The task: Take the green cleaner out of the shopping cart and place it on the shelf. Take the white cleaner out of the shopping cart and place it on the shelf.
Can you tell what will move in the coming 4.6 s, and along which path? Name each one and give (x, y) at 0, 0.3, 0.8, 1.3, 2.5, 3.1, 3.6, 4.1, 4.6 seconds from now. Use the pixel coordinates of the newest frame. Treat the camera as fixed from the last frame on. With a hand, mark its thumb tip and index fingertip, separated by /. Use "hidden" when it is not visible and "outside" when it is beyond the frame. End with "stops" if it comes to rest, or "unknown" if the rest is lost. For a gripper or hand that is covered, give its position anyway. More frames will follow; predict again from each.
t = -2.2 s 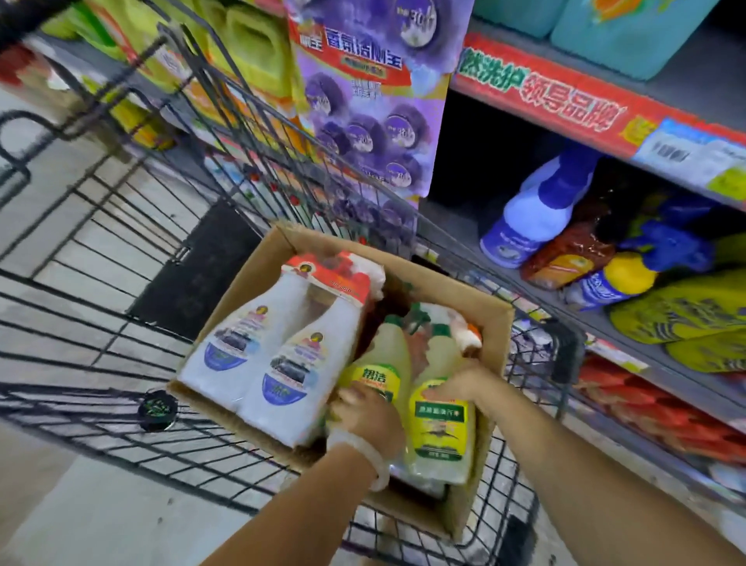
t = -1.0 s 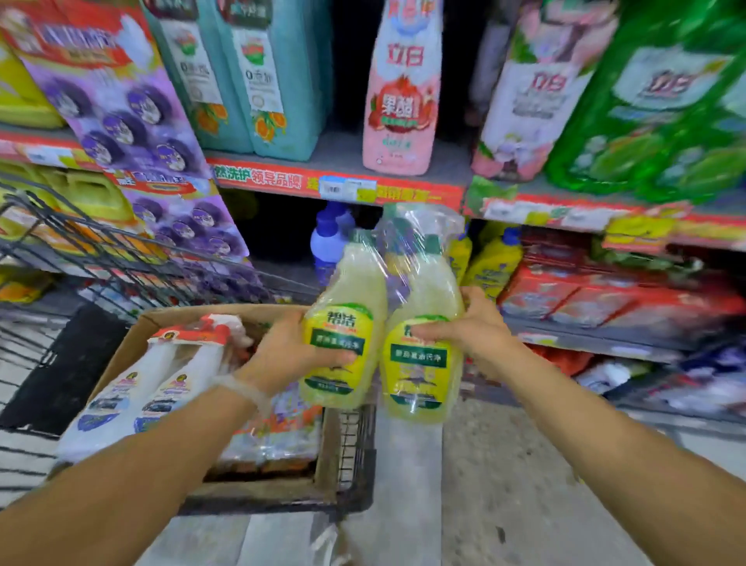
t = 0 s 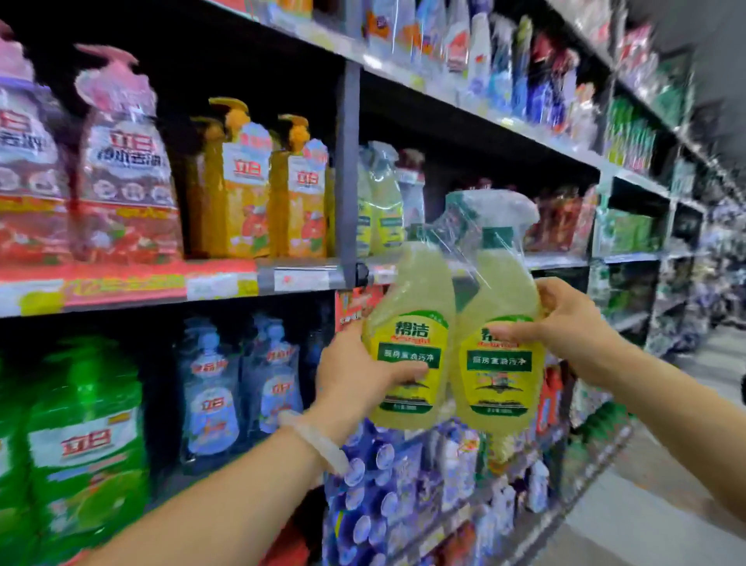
green cleaner twin pack: (455, 338) (470, 230) (412, 193) (392, 212) stops
left hand: (425, 370)/(391, 345) (453, 255)/(427, 234) (402, 210)/(369, 175) (385, 224)/(352, 191) (385, 246)/(370, 201) (341, 281)/(327, 254) unknown
right hand: (487, 335)/(509, 299) (498, 236)/(511, 210) (427, 196)/(438, 175) (408, 210)/(410, 194) (407, 244)/(409, 213) (370, 283)/(356, 250) outside unknown

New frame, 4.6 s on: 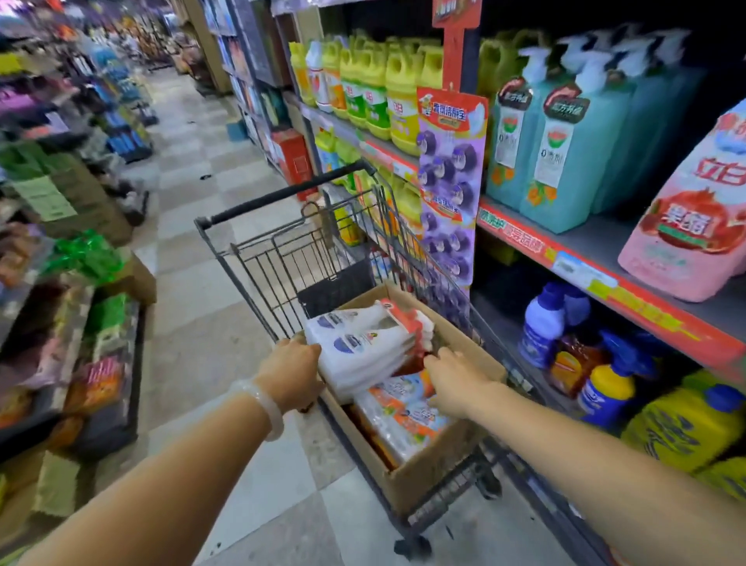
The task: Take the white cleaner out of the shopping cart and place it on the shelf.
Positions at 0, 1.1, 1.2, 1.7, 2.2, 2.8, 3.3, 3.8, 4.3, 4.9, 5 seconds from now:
white cleaner twin pack: (364, 335) (357, 340) (358, 336) (439, 348) hidden hidden hidden hidden hidden hidden hidden
left hand: (323, 376)/(320, 360) (336, 332)/(340, 328) (335, 329)/(342, 324) (395, 340)/(397, 325) unknown
right hand: (431, 392)/(430, 367) (361, 340)/(367, 350) (362, 335)/(371, 344) (442, 371)/(454, 371) unknown

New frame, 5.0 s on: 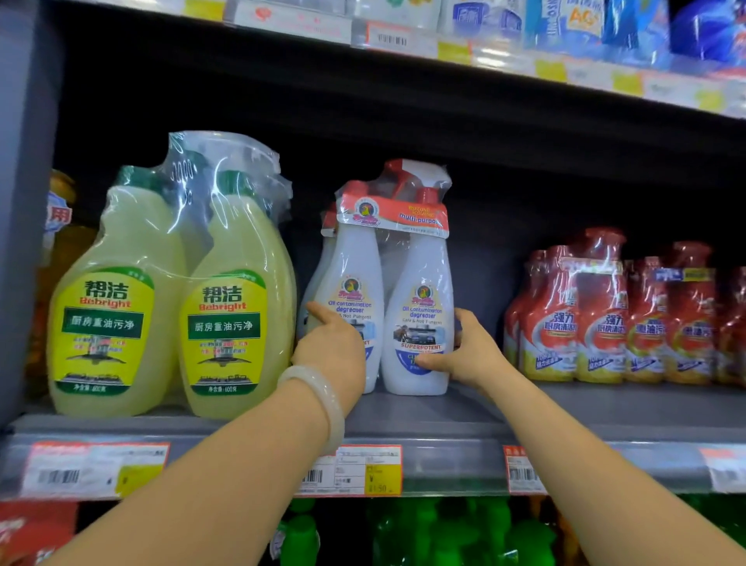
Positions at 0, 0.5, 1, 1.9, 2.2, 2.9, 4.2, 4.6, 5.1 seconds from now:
white cleaner twin pack: (382, 295) (378, 296) (379, 293) hidden hidden hidden hidden hidden (328, 243)

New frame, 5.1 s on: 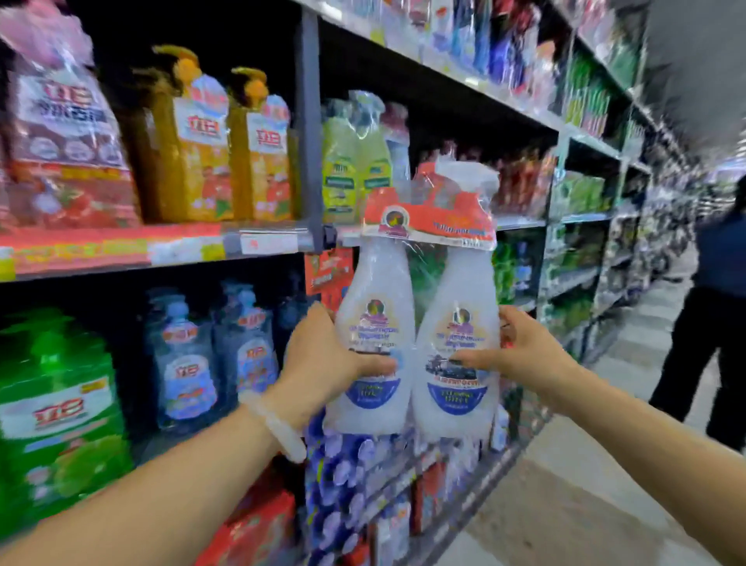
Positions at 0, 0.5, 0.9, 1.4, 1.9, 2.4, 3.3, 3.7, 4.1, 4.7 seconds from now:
white cleaner twin pack: (416, 321) (466, 173) (442, 155) (409, 171) (407, 172) (400, 172) (399, 170) (406, 160) stops
left hand: (397, 363)/(344, 328) (456, 203)/(424, 186) (436, 180)/(416, 168) (408, 192)/(392, 166) (407, 216)/(387, 196) (400, 214)/(382, 196) (397, 214)/(377, 196) (401, 227)/(393, 212) (239, 526)/(194, 495) unknown
right hand: (456, 358)/(470, 322) (487, 199)/(492, 177) (458, 181)/(461, 162) (427, 192)/(426, 170) (424, 208)/(423, 179) (417, 206)/(416, 179) (417, 208)/(419, 184) (413, 234)/(403, 206) (284, 474)/(241, 449) unknown

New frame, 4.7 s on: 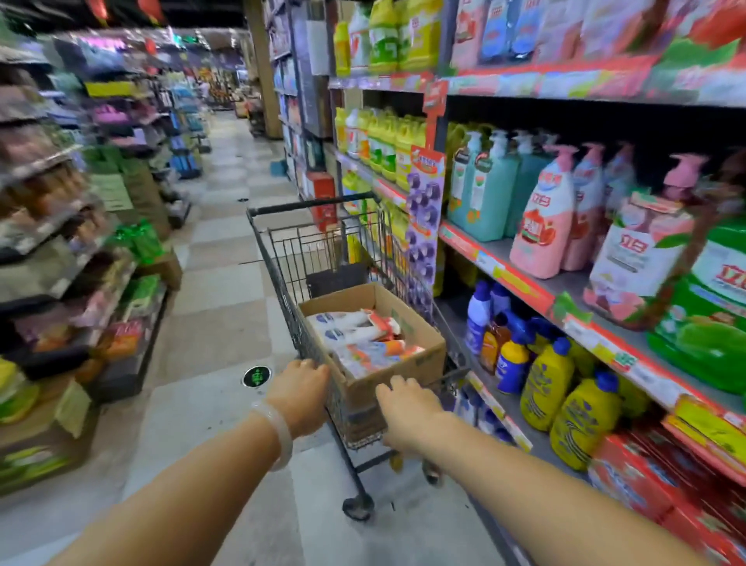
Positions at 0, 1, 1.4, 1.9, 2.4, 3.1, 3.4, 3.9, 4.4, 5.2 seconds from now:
white cleaner twin pack: (347, 327) (347, 327) (344, 331) (353, 295) (427, 286) hidden hidden hidden hidden hidden
left hand: (325, 404)/(324, 373) (332, 314)/(336, 310) (331, 328)/(337, 327) (339, 290)/(345, 292) (392, 296)/(419, 286) unknown
right hand: (388, 427)/(384, 393) (354, 331)/(368, 331) (344, 326)/(364, 344) (364, 300)/(386, 305) (438, 307)/(471, 307) unknown

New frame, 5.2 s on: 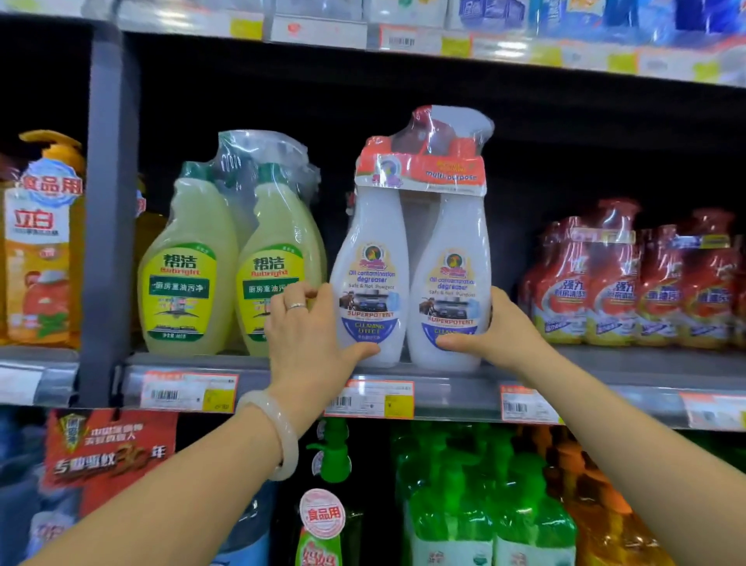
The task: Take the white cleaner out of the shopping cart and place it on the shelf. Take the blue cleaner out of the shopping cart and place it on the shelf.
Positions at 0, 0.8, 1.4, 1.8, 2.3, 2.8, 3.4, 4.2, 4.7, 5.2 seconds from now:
white cleaner twin pack: (411, 257) (412, 256) (411, 255) (365, 287) hidden hidden hidden hidden hidden hidden
left hand: (382, 340)/(331, 296) (375, 344)/(323, 289) (360, 349)/(321, 299) (106, 487)/(107, 393) unknown
right hand: (437, 345)/(463, 300) (432, 342)/(458, 293) (427, 351)/(475, 293) (109, 509)/(150, 418) unknown

